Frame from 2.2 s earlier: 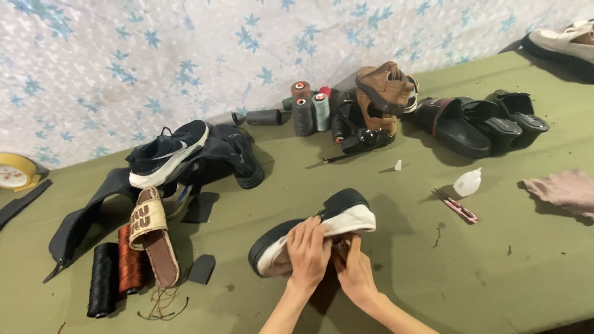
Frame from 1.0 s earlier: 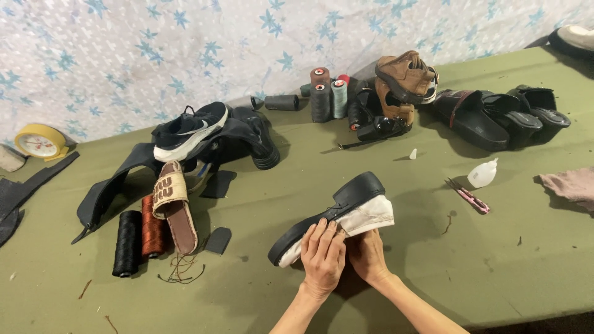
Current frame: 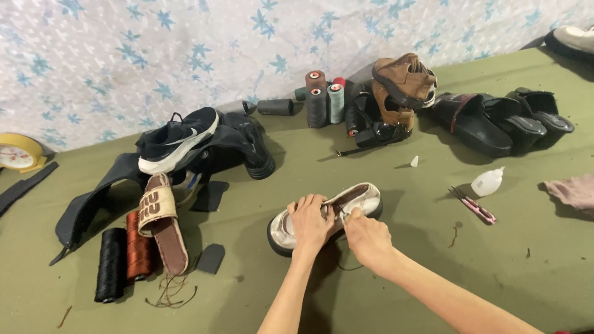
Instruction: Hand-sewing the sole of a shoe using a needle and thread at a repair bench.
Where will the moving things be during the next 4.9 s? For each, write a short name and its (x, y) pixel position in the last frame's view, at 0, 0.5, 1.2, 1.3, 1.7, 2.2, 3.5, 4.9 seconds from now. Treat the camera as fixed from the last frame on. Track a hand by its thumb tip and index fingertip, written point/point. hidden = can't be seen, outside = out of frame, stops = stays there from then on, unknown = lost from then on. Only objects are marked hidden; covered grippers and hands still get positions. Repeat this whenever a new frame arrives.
white shoe with black sole: (325, 219) (324, 220) (325, 221) (324, 222) (324, 222) (322, 223) (329, 230) (317, 231)
wooden-handled sewing awl: (345, 218) (343, 222) (341, 225) (342, 224) (347, 226) (342, 228) (347, 241) (340, 234)
left hand: (329, 210)/(325, 206) (328, 211)/(327, 206) (325, 209)/(325, 209) (325, 207)/(325, 208) (327, 209)/(326, 207) (325, 209)/(321, 209) (327, 231)/(330, 221) (330, 203)/(324, 213)
right hand: (351, 227)/(358, 229) (350, 230)/(357, 230) (340, 229)/(351, 236) (341, 228)/(349, 237) (346, 234)/(360, 242) (340, 233)/(348, 246) (346, 250)/(359, 252) (339, 228)/(340, 242)

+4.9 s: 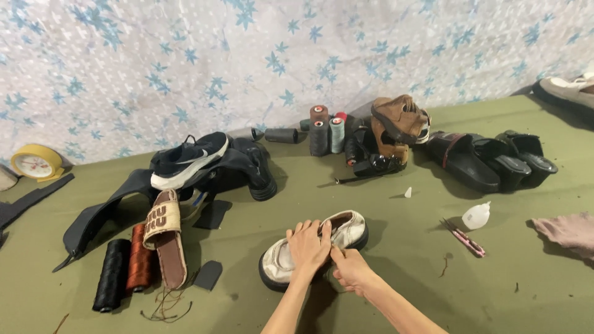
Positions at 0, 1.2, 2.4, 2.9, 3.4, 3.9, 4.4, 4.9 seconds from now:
white shoe with black sole: (314, 249) (323, 254) (312, 269) stops
wooden-handled sewing awl: (335, 252) (341, 263) (336, 280) (337, 275) stops
dark sewing thread: hidden hidden hidden (298, 246) (304, 246) (313, 239) stops
left hand: (327, 222)/(322, 231) (336, 262)/(330, 247) (306, 252)/(314, 242) (305, 248)/(304, 250) (303, 246)/(303, 252) (315, 231)/(312, 236) (301, 246)/(304, 251) (299, 241)/(309, 247)
right hand: (334, 246)/(335, 261) (344, 278)/(348, 274) (336, 289)/(338, 279) (336, 284)/(344, 282) (335, 283)/(344, 282) stops

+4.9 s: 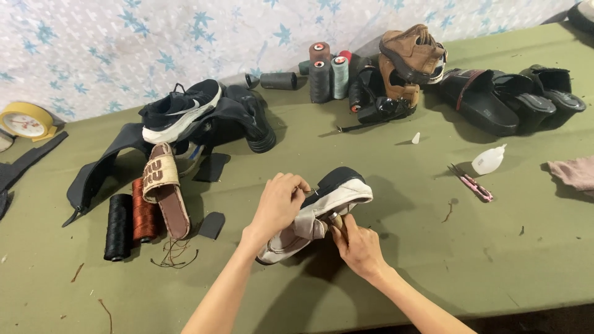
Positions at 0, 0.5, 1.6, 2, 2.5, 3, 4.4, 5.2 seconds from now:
white shoe with black sole: (314, 215) (312, 210) (310, 203) (308, 205) (307, 206) (309, 206) (310, 187) (305, 187)
wooden-handled sewing awl: (338, 221) (338, 217) (324, 201) (325, 205) (322, 207) (324, 209) (335, 203) (331, 199)
left hand: (297, 190)/(307, 196) (303, 196)/(306, 194) (304, 193)/(298, 192) (306, 192)/(299, 192) (305, 188)/(300, 189) (307, 191)/(302, 188) (318, 204)/(310, 174) (311, 206)/(302, 173)
right hand: (336, 229)/(348, 231) (337, 227)/(346, 228) (326, 201)/(324, 210) (323, 215)/(334, 223) (321, 207)/(324, 229) (326, 211)/(326, 232) (335, 207)/(328, 210) (326, 209)/(338, 218)

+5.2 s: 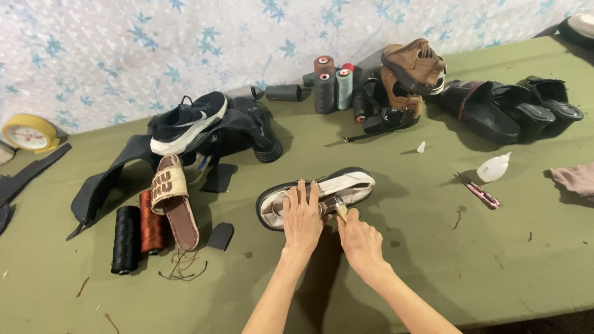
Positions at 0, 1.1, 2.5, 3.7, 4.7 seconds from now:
dark sewing thread: hidden (333, 194) (341, 234) (338, 227) (336, 229)
left hand: (322, 217)/(313, 185) (322, 212)/(313, 185) (323, 188)/(321, 185) stops
right hand: (338, 220)/(350, 229) (342, 204)/(338, 218) (350, 215)/(345, 234) (351, 212)/(349, 229) (351, 217)/(351, 235)

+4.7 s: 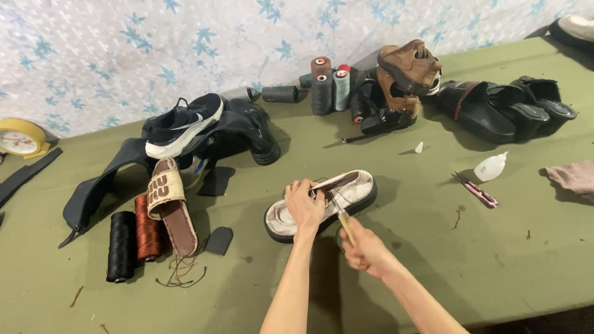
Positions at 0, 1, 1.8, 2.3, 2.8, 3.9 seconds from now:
wooden-handled sewing awl: (344, 220) (351, 219) (354, 207) (354, 215) (351, 215) (367, 202)
right hand: (350, 220)/(351, 238) (352, 226)/(363, 239) (366, 209)/(366, 213) (357, 220)/(362, 235) (361, 220)/(373, 229) (362, 208)/(378, 221)

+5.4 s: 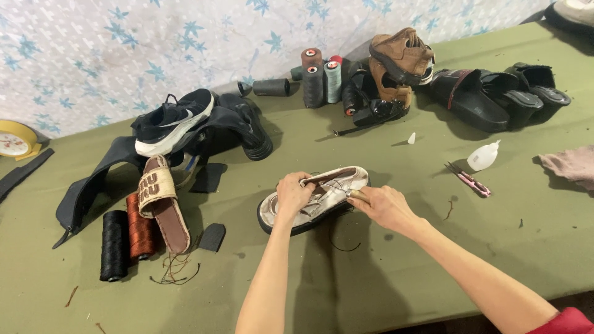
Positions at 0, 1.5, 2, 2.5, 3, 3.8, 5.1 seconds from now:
white shoe with black sole: (314, 200) (313, 198) (312, 199) (301, 214) (301, 211) (303, 214) (295, 202)
wooden-handled sewing awl: (357, 195) (360, 194) (413, 207) (364, 253) stops
left hand: (311, 186)/(312, 181) (312, 183)/(312, 180) (311, 183)/(309, 182) (300, 194)/(303, 192) (303, 204)/(306, 201) (304, 223)/(306, 223) (298, 196)/(297, 196)
right hand: (352, 199)/(367, 207) (358, 201)/(373, 211) (408, 210)/(422, 187) (326, 205)/(324, 197) (325, 207)/(330, 206) (327, 228)/(326, 223) (312, 183)/(313, 189)

